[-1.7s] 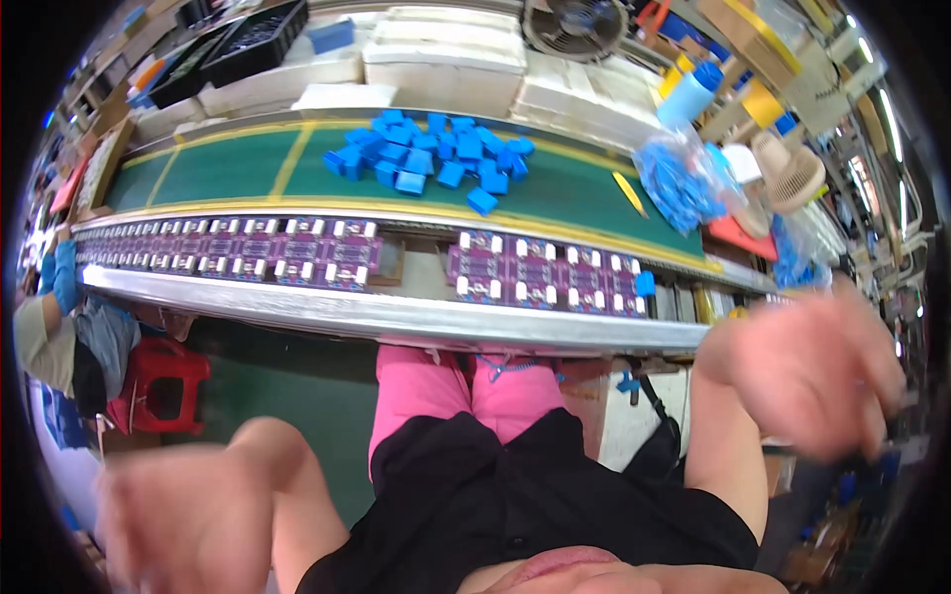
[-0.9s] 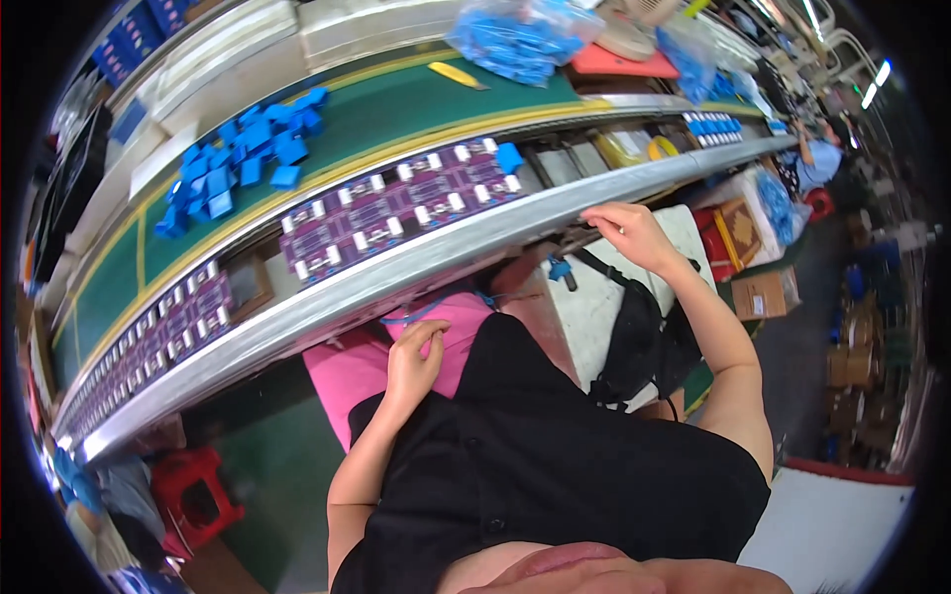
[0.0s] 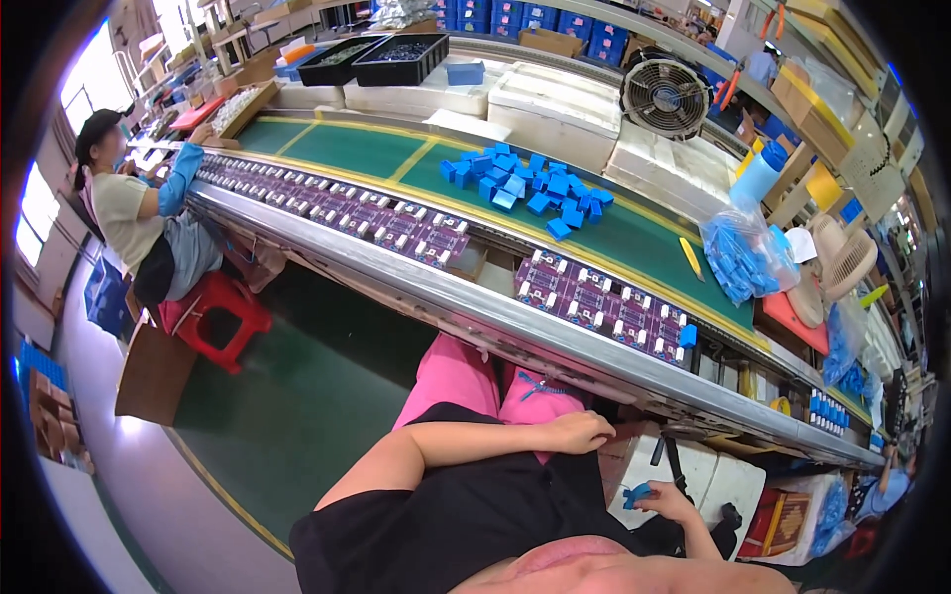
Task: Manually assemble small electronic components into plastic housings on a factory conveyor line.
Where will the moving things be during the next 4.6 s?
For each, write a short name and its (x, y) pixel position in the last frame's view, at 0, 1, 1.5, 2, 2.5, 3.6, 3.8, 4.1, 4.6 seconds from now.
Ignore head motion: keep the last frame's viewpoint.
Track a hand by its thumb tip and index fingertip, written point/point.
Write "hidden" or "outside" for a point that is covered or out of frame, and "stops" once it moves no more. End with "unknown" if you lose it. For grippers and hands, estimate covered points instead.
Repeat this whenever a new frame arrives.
left hand: (604, 443)/(612, 434) (537, 383)/(562, 374) (535, 359)/(520, 330) (535, 371)/(539, 361) (547, 365)/(567, 352) (555, 288)/(564, 267) (560, 293)/(566, 266) (567, 280)/(571, 263) (455, 240)/(459, 224)
right hand: (637, 502)/(639, 497) (566, 388)/(566, 385) (554, 356)/(547, 335) (552, 365)/(551, 347) (562, 363)/(571, 348) (467, 334)/(471, 324) (461, 330)/(454, 305) (457, 334)/(437, 318) (529, 233)/(519, 214)

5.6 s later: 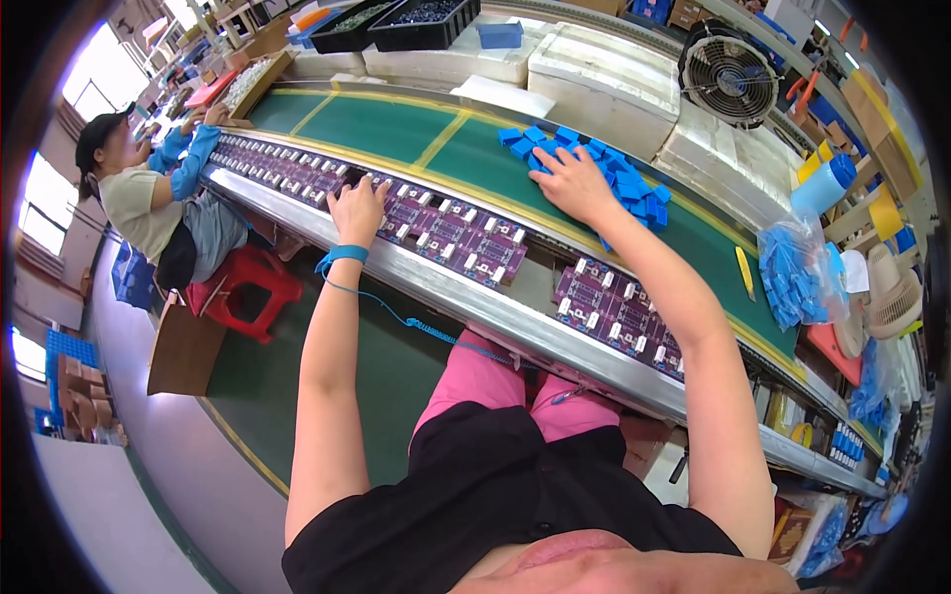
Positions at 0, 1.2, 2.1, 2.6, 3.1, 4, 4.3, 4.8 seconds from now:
purple circuit board panel: (443, 233) (493, 244) stops
small blue box component: hidden (649, 282) (728, 363) stops
small blue box component: hidden (688, 261) (688, 261) (688, 261) (688, 261) (689, 259) (707, 288) (718, 357)
left hand: (386, 184)/(368, 181) (420, 201)/(411, 194) (414, 206)/(405, 194) (421, 208)/(414, 190) unknown
right hand: (547, 185)/(538, 176) (651, 298)/(643, 266) (723, 379)/(731, 348) (726, 378)/(732, 350) (726, 379)/(732, 349) (687, 268)/(699, 249) (706, 295)/(709, 278) (721, 370)/(725, 344)

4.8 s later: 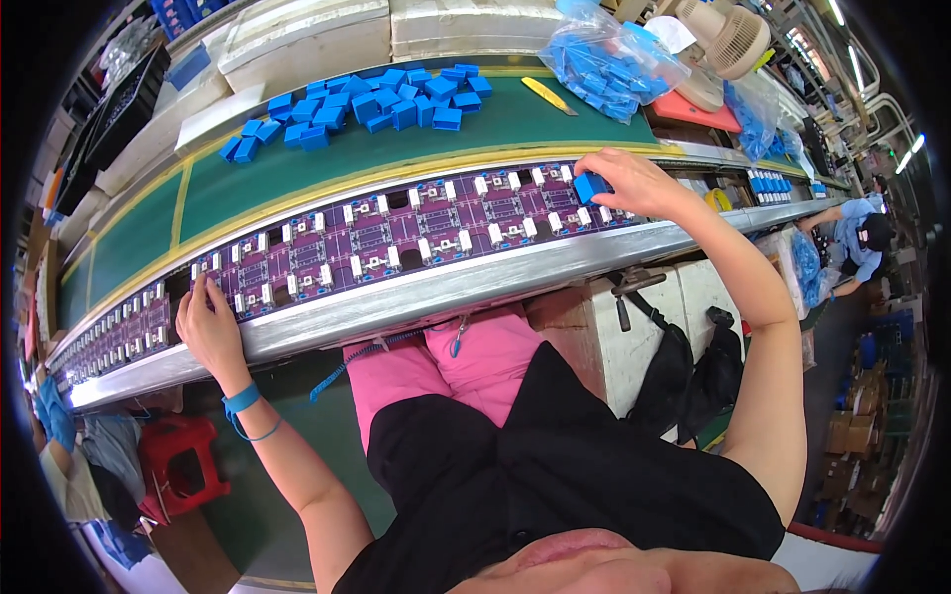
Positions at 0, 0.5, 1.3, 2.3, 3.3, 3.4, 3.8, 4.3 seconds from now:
small blue box component: hidden hidden hidden (501, 125) (541, 198) stops
small blue box component: hidden hidden hidden (444, 120) (444, 120) (444, 120) (443, 119) (418, 129)
right hand: (596, 198)/(583, 172) (599, 203)/(585, 175) (558, 152)/(542, 131) (507, 140)/(504, 118) (555, 214)/(536, 186) (550, 209)/(533, 183) (449, 128)/(442, 113) (436, 145)/(412, 120)

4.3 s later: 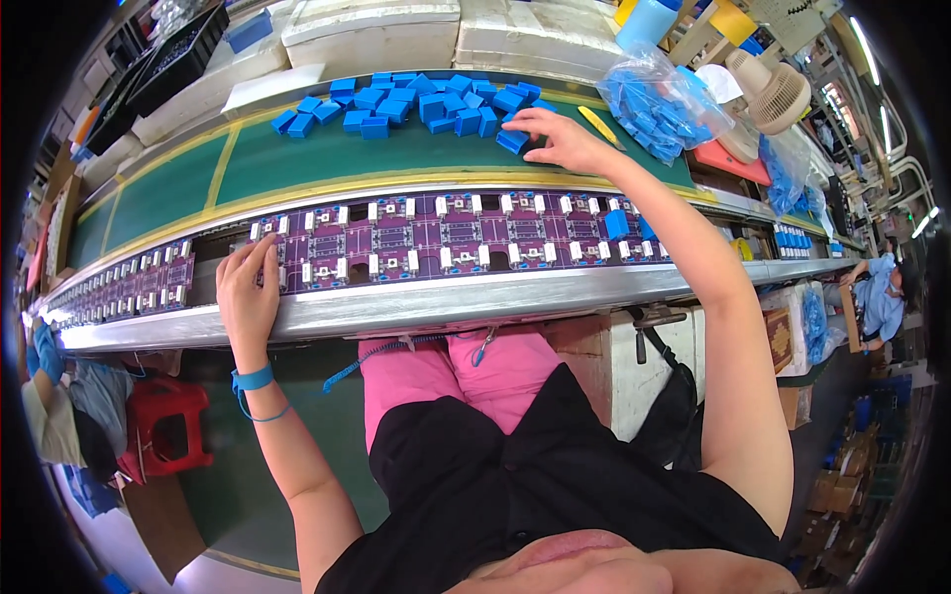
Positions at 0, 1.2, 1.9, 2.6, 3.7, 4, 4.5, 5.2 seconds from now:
small blue box component: (513, 140) (606, 220) stops
small blue box component: hidden (540, 110) (540, 110) (540, 110) (561, 191) (569, 220) (569, 225) (563, 225)
left hand: (270, 251)/(268, 237) (260, 257)/(255, 242) (251, 253)/(248, 242) (252, 252)/(248, 243) (276, 263)/(271, 243) (273, 264)/(269, 248) stops
right hand: (521, 158)/(503, 129) (613, 233)/(602, 207) (613, 238)/(601, 210) (613, 237)/(594, 208) (570, 200)/(562, 176) (583, 234)/(570, 203) (584, 238)/(570, 212) (573, 233)/(559, 208)

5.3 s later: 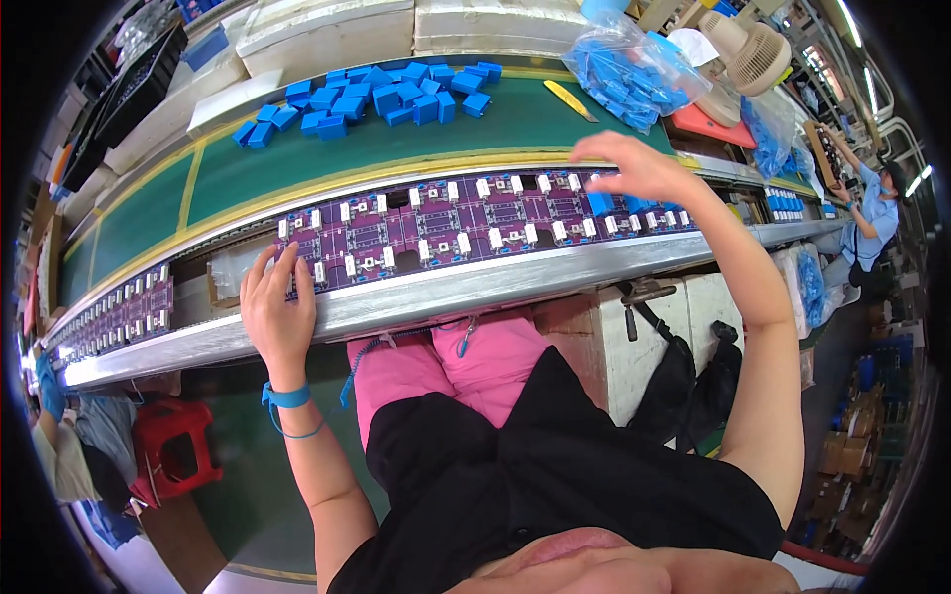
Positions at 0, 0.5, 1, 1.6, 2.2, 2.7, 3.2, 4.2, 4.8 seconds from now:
small blue box component: (477, 104) (463, 107) (575, 157) (594, 200) stops
right hand: (590, 185)/(574, 161) (462, 121)/(459, 104) (575, 168)/(568, 148) (601, 213)/(592, 188) (599, 213)/(593, 190) (596, 213)/(591, 190) (599, 216)/(592, 198) (598, 210)/(591, 201) (597, 213)/(576, 190)

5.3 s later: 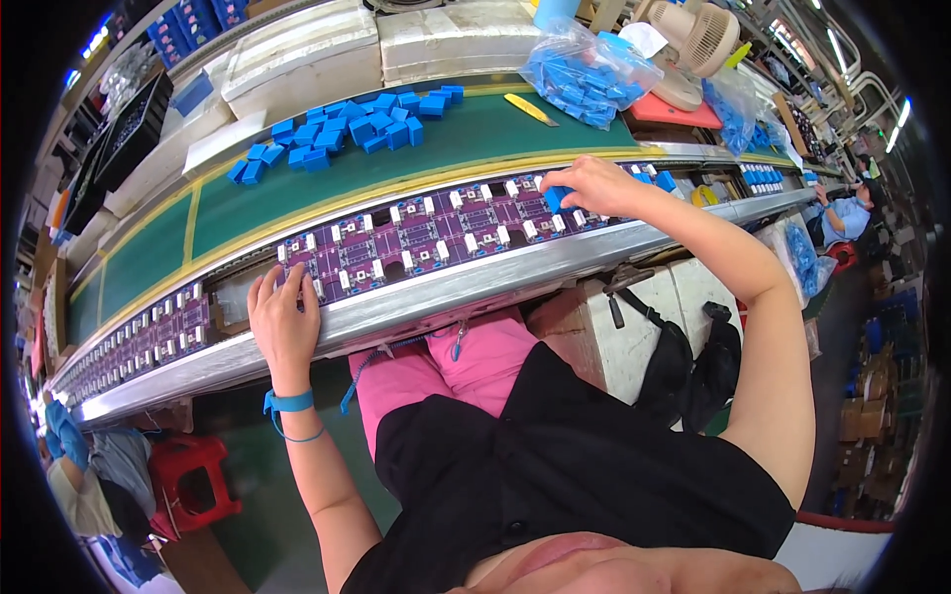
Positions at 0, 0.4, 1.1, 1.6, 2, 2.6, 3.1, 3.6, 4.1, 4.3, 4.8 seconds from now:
small blue box component: (452, 94) (452, 94) (515, 109) (530, 188) (526, 205) stops
small blue box component: hidden hidden hidden (383, 119) (383, 119) (383, 119) (382, 121) (381, 117) (385, 115) (403, 104) (434, 142)
right hand: (566, 209)/(549, 190) (480, 116)/(464, 101) (508, 96)/(507, 88) (534, 198)/(522, 177) (535, 221)/(520, 196) (534, 222)/(516, 193) (419, 124)/(386, 111) (411, 114)/(384, 101) (418, 118)/(407, 108) (423, 123)/(414, 111) (461, 148)/(454, 130)

